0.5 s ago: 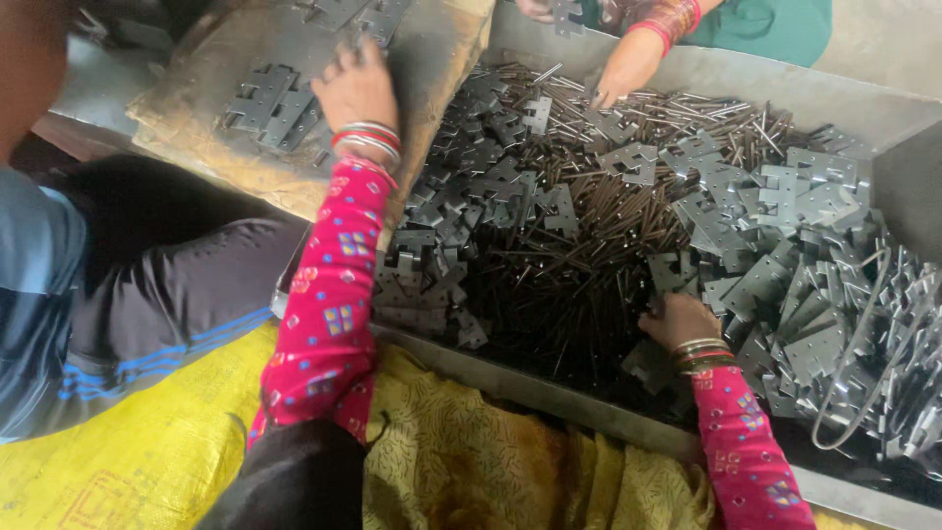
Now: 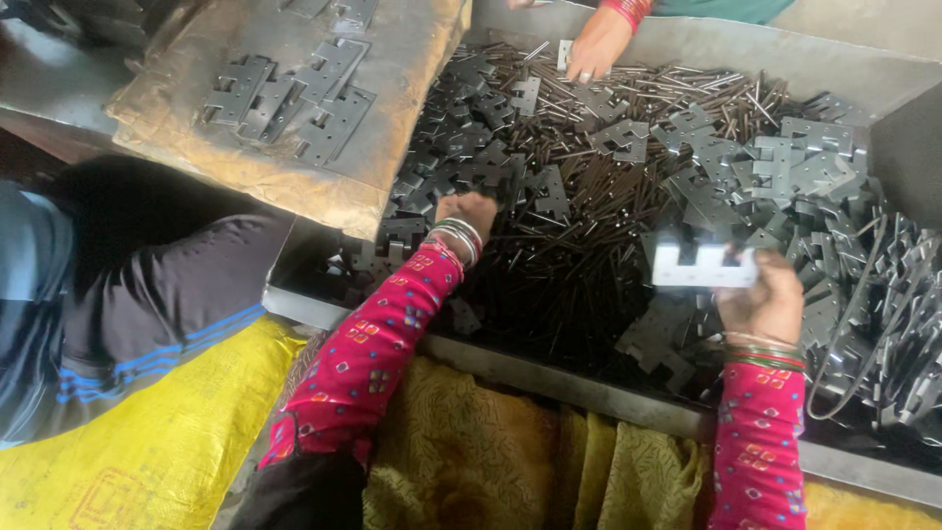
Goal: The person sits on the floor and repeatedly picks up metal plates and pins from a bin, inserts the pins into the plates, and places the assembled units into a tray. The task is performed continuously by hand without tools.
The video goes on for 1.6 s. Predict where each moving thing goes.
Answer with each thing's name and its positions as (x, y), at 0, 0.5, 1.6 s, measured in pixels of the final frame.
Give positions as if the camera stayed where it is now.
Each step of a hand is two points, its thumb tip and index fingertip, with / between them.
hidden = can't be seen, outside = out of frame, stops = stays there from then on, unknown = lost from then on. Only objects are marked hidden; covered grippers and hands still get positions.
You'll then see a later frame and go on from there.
notched steel hinge plate: (704, 266) (643, 266) (668, 287)
left hand: (488, 218)/(490, 217) (546, 214)/(551, 197) (550, 227)/(546, 190)
right hand: (762, 258)/(752, 257) (622, 280)/(637, 274) (672, 261)/(655, 251)

